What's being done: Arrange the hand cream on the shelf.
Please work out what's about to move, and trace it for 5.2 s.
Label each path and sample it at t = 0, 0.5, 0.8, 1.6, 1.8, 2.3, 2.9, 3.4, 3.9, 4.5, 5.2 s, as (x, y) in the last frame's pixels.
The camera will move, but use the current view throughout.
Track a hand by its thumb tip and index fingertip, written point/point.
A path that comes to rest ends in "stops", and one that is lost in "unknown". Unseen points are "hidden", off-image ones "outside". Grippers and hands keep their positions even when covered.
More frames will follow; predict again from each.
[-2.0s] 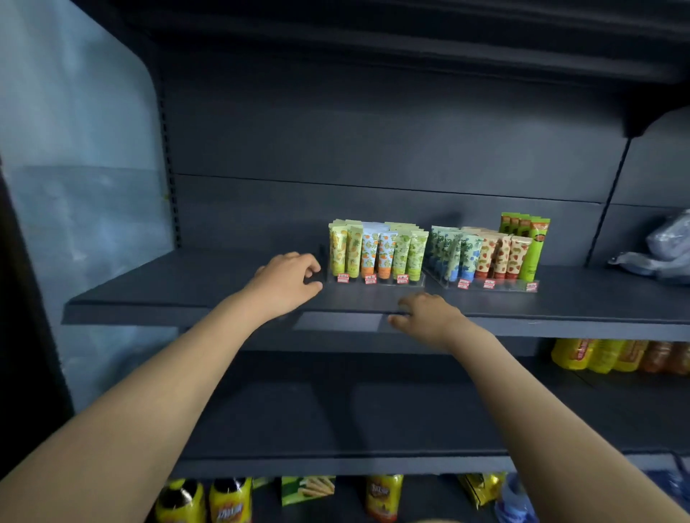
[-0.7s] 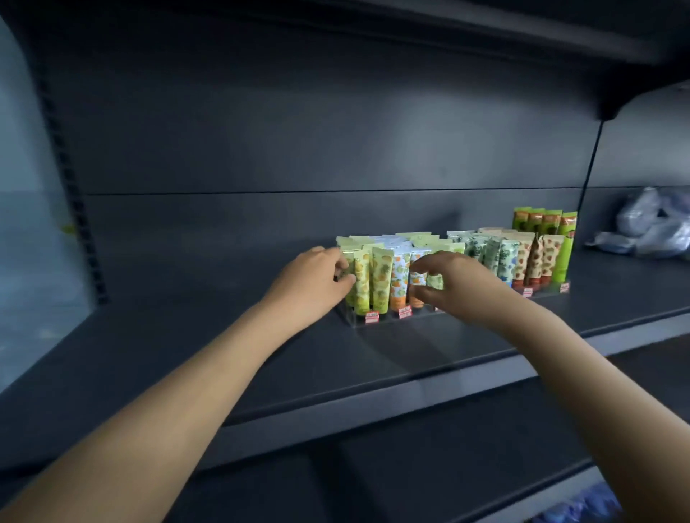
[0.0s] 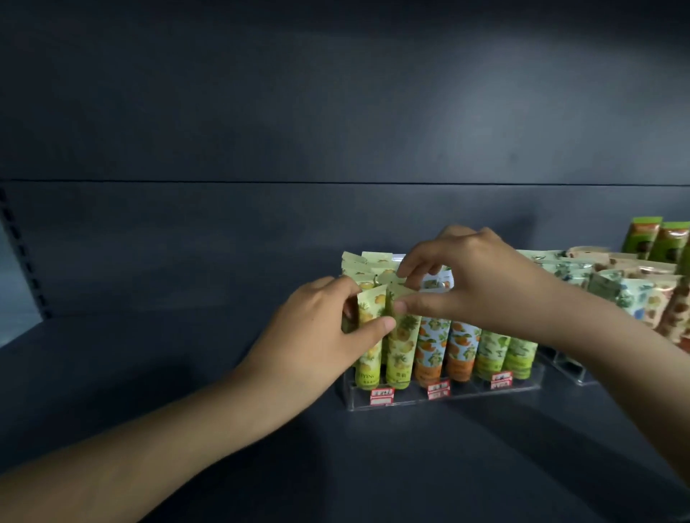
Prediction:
left hand: (396, 313)/(370, 309) (379, 313)/(358, 313) (372, 316)/(365, 310) (371, 329)/(376, 313) (369, 328)/(380, 310) (369, 327)/(381, 308) (365, 324)/(368, 301) (349, 240)/(350, 244) (371, 272)/(365, 264) (357, 272)/(348, 272) (360, 260)/(350, 271)
right hand: (388, 307)/(387, 276) (392, 313)/(384, 282) (393, 315)/(392, 302) (394, 316)/(390, 304) (397, 313)/(391, 302) (393, 314)/(390, 302) (398, 304)/(388, 292) (389, 243)/(384, 239) (372, 275)/(369, 269) (370, 271)/(368, 268) (374, 261)/(369, 262)

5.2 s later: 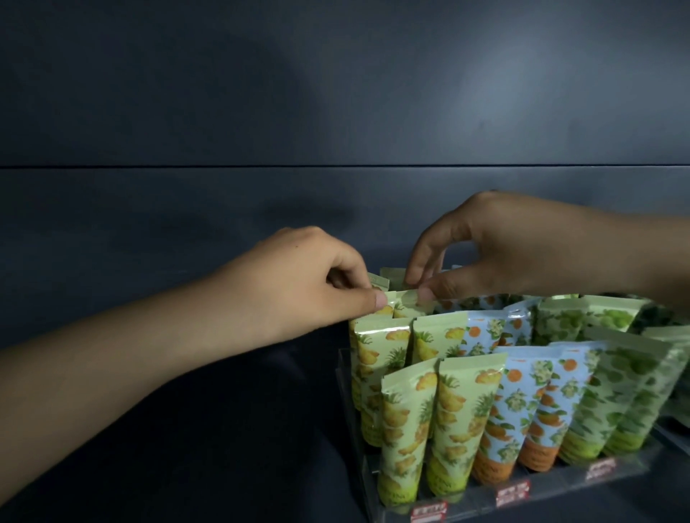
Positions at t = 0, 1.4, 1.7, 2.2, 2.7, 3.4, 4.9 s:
pineapple print hand cream tube: (377, 281) (364, 280) (366, 279) (362, 284) (360, 285) (361, 285) hidden
left hand: (396, 295)/(375, 305) (382, 283)/(369, 288) (381, 283)/(371, 287) (372, 289)/(371, 290) (364, 283)/(373, 282) (375, 274)/(377, 274) outside/(526, 391)
right hand: (418, 298)/(404, 293) (391, 285)/(385, 283) (388, 283)/(383, 279) (388, 285)/(382, 282) (395, 284)/(384, 284) (393, 274)/(384, 270) outside

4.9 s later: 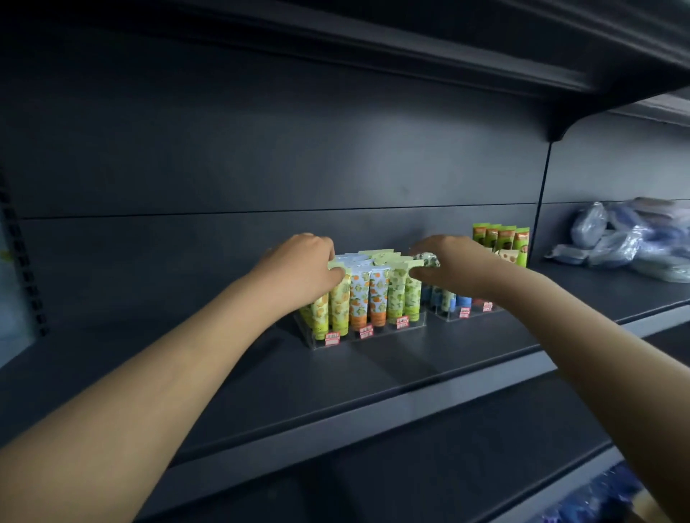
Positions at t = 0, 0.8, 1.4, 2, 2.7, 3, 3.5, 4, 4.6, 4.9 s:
left hand: (342, 265)/(333, 256) (408, 258)/(401, 251) (412, 266)/(402, 268) (408, 259)/(397, 268) (389, 233)/(383, 238) (376, 257)/(366, 260) (371, 264)/(362, 270) (373, 269)/(366, 269) (369, 260)/(363, 263) (352, 237)/(346, 234)
right hand: (407, 268)/(404, 249) (411, 266)/(402, 255) (413, 266)/(409, 266) (409, 268)/(404, 262) (397, 252)/(391, 249) (375, 271)/(369, 262) (375, 278)/(370, 272) (375, 278)/(372, 273) (378, 264)/(373, 260) (379, 243)/(367, 235)

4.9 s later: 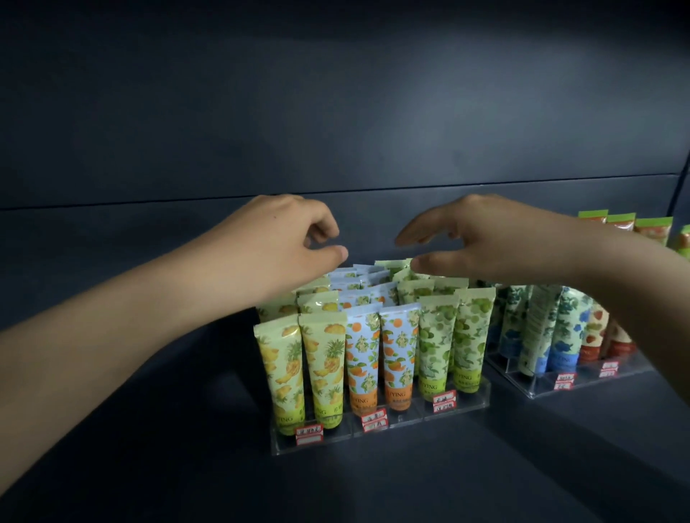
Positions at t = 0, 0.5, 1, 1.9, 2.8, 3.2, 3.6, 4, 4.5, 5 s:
left hand: (349, 247)/(343, 239) (337, 245)/(336, 246) (357, 265)/(347, 264) (355, 265)/(347, 269) (352, 245)/(352, 254) (362, 273)/(352, 274) (361, 270)/(351, 275) (362, 265)/(353, 269) (348, 235)/(340, 242) (402, 231)/(394, 237)
right hand: (402, 258)/(384, 240) (381, 256)/(371, 250) (360, 271)/(351, 261) (353, 275)/(351, 272) (358, 258)/(355, 257) (362, 280)/(362, 282) (361, 276)/(362, 279) (361, 263)/(359, 268) (375, 238)/(370, 223) (438, 240)/(432, 228)

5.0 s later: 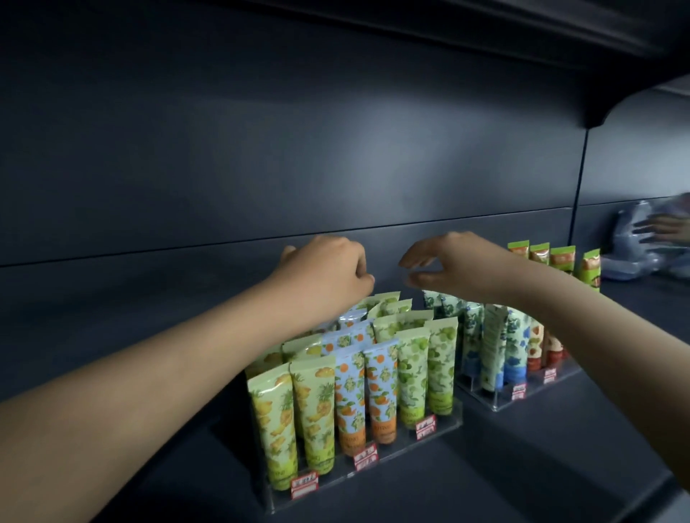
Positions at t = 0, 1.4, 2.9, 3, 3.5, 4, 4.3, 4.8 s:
left hand: (374, 271)/(367, 277) (387, 304)/(385, 309) (382, 305)/(381, 304) (380, 305)/(380, 305) (382, 299)/(379, 306) (383, 290)/(372, 295) (376, 299)/(360, 279) (396, 424)/(361, 377)
right hand: (405, 277)/(397, 265) (394, 310)/(390, 306) (397, 305)/(395, 305) (397, 304)/(394, 306) (397, 303)/(391, 300) (397, 284)/(386, 272) (397, 283)/(395, 258) (465, 401)/(451, 341)

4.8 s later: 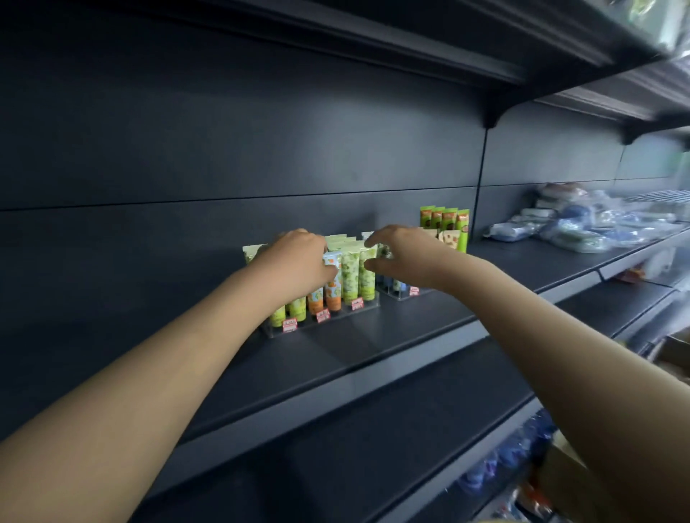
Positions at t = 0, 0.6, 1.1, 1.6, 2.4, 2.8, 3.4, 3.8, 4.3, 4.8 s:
left hand: (335, 265)/(320, 255) (461, 348)/(428, 339) outside/(621, 405) outside/(675, 361) (688, 272)/(637, 259) (564, 248)/(532, 238) (478, 222)/(463, 220) (452, 227)/(442, 225) (448, 230)/(438, 231) (445, 233)/(440, 236)
right hand: (366, 260)/(365, 241) (536, 342)/(515, 314) outside/(676, 377) outside outside/(640, 256) (580, 262)/(549, 240) (484, 227)/(467, 210) (464, 222)/(449, 211) (451, 233)/(443, 227) (448, 240)/(442, 234)

